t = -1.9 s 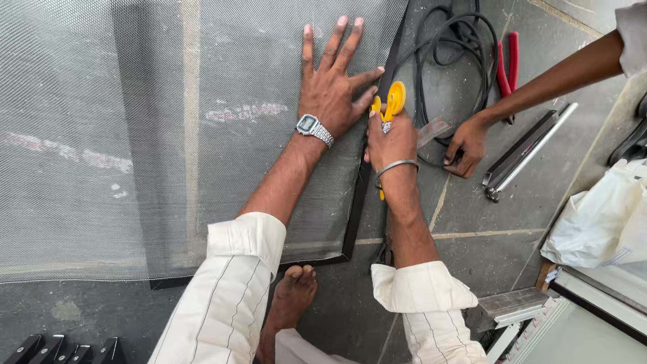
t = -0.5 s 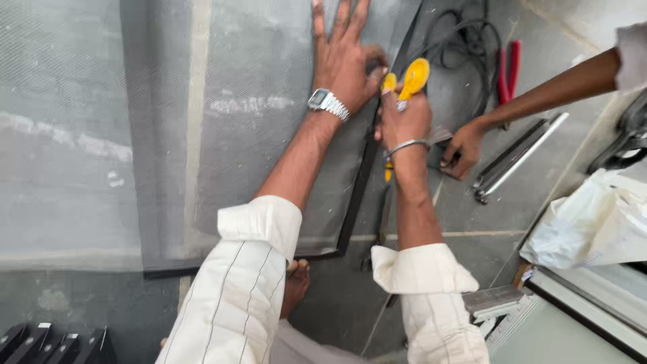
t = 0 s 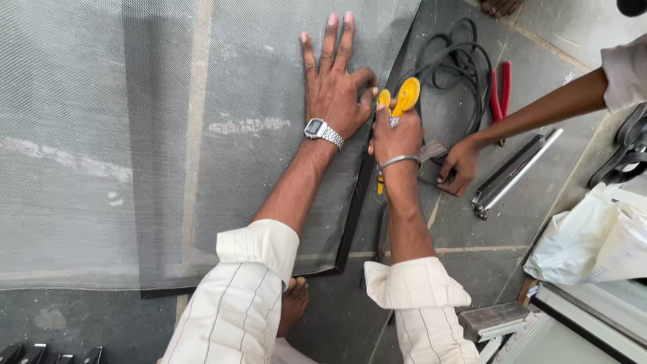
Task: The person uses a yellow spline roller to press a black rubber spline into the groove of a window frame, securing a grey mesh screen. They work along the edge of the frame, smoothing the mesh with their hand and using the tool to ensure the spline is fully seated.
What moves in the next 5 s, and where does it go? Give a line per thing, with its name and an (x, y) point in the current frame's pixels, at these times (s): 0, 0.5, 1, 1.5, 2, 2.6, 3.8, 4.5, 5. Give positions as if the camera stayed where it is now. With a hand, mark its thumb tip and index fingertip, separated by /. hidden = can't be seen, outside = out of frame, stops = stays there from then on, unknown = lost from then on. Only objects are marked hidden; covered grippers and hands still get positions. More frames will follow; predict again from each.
yellow spline roller: (395, 116) (393, 121) (396, 108) (399, 85) (401, 81) (402, 67) (395, 53) (407, 32) (411, 23)
left hand: (369, 88)/(367, 84) (389, 67)/(355, 48) (383, 56)/(381, 5) (383, 54)/(379, 5) (381, 53)/(377, 4) (380, 50)/outside (372, 4)/outside (376, 3)/outside (378, 8)/outside
right hand: (379, 104)/(382, 110) (379, 98)/(378, 105) (382, 94)/(382, 99) (386, 72)/(389, 78) (388, 65)/(391, 70) (389, 55)/(389, 63) (387, 30)/(389, 38) (390, 18)/(394, 28) (393, 8)/(396, 16)

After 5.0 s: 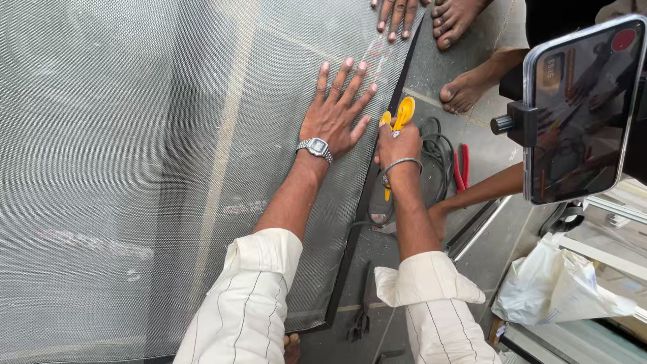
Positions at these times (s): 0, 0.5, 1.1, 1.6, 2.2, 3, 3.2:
yellow spline roller: (396, 131) (394, 119) (423, 154) (360, 290) (361, 287) (362, 284) (362, 281)
left hand: (370, 117)/(374, 85) (367, 119)/(373, 88) (365, 135)/(370, 100) (370, 135)/(366, 99) (370, 145)/(367, 107) (362, 144)/(350, 121) (355, 143)/(343, 123)
right hand: (382, 120)/(384, 124) (384, 110)/(385, 116) (406, 140)/(403, 140) (355, 276)/(351, 265) (354, 272)/(351, 264) (356, 267)/(360, 267) (355, 268)/(358, 269)

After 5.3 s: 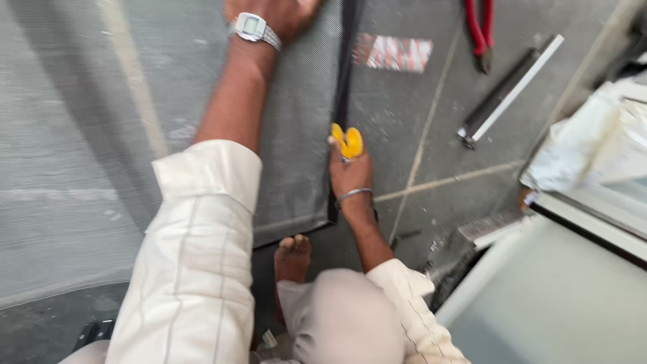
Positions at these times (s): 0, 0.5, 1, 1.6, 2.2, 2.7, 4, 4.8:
yellow spline roller: (348, 155) (352, 179) (352, 153) (360, 151) (358, 141) (343, 145) (343, 126) (337, 149)
right hand: (334, 150)/(345, 150) (335, 152)/(346, 148) (336, 130)/(350, 127) (335, 136)/(343, 141) (331, 139)/(343, 141) (327, 119)/(342, 110) (329, 115)/(345, 105) (322, 142)/(337, 129)

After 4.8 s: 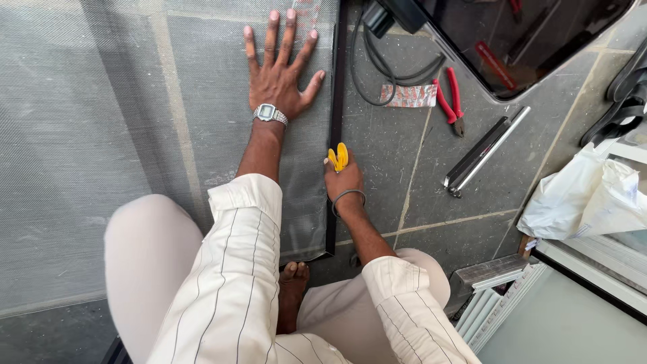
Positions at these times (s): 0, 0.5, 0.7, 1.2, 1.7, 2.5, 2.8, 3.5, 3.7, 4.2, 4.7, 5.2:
yellow spline roller: (340, 167) (348, 173) (346, 163) (349, 161) (345, 157) (343, 152) (342, 153) (345, 132) (348, 126) (342, 152) (345, 145) (348, 136)
left hand: (322, 71)/(312, 26) (325, 71)/(317, 24) (318, 62)/(309, 16) (320, 60)/(311, 18) (321, 58)/(313, 16) (319, 55)/(310, 13) (319, 56)/(310, 15) (321, 58)/(312, 17) (320, 57)/(312, 13) (315, 61)/(308, 16) (312, 64)/(305, 21) (316, 63)/(310, 19)
right hand: (326, 160)/(341, 150) (333, 172)/(339, 165) (335, 170)/(339, 165) (331, 151)/(341, 157) (327, 145)/(342, 147) (326, 138)/(337, 144) (325, 139)/(336, 145) (324, 121)/(335, 126) (323, 110)/(335, 110) (323, 131)/(336, 132) (325, 132)/(335, 134) (325, 119)/(339, 120)

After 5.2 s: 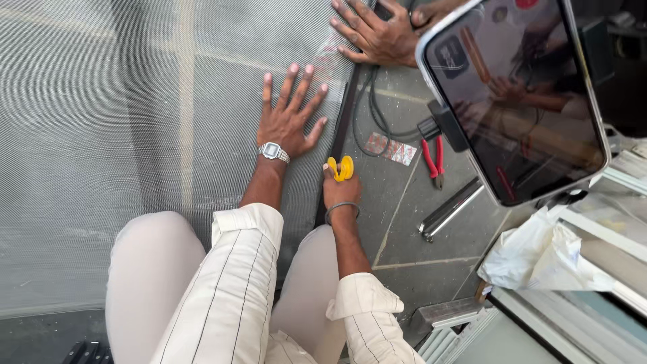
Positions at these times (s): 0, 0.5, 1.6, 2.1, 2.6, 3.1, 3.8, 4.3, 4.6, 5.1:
yellow spline roller: (341, 177) (342, 168) (338, 171) (342, 156) (346, 123) (351, 171) (341, 150) (337, 168) (330, 151) (324, 149)
left hand: (324, 110)/(326, 73) (327, 107)/(327, 71) (327, 105)/(329, 73) (327, 106)/(328, 75) (326, 107)/(326, 75) (326, 103)/(327, 70) (316, 108)/(339, 84) (316, 121)/(329, 104) (318, 104)/(323, 80) (321, 101)/(311, 77)
right hand: (323, 158)/(335, 160) (326, 149)/(338, 153) (326, 155)/(345, 152) (329, 142)/(349, 135) (333, 117)/(349, 110) (336, 155)/(346, 156) (332, 146)/(344, 142) (327, 151)/(336, 157) (322, 144)/(326, 144) (316, 138)/(323, 145)

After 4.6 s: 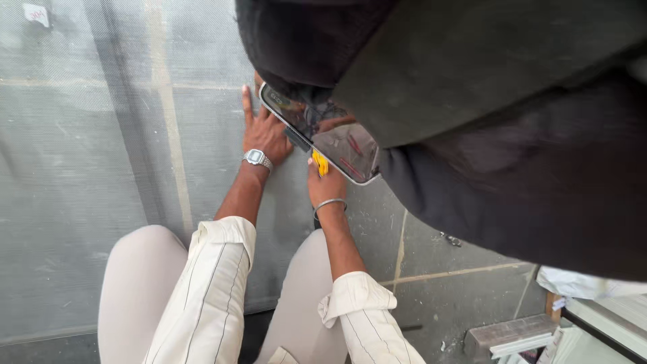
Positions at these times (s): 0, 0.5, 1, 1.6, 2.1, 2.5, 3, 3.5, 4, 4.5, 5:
yellow spline roller: (321, 169) (320, 168) (327, 165) (328, 166) (340, 183) (335, 176) (334, 178) (326, 183) (320, 156) (336, 140) (331, 127)
left hand: (300, 127)/(302, 104) (304, 123)/(293, 104) (308, 120)/(301, 97) (305, 125)/(301, 114) (305, 126)/(299, 119) (304, 123)/(300, 112) (305, 120)/(304, 104) (304, 116)/(307, 93) (317, 110)/(306, 90) (318, 102)/(305, 81) (318, 99)/(313, 75)
right hand: (311, 163)/(318, 163) (308, 159)/(319, 166) (315, 158)/(326, 155) (314, 159)/(323, 151) (344, 162)/(333, 169) (349, 160)/(335, 152) (343, 160)/(330, 154) (324, 167)/(325, 165) (307, 150)/(315, 143) (322, 132)/(327, 126) (318, 121)/(325, 119)

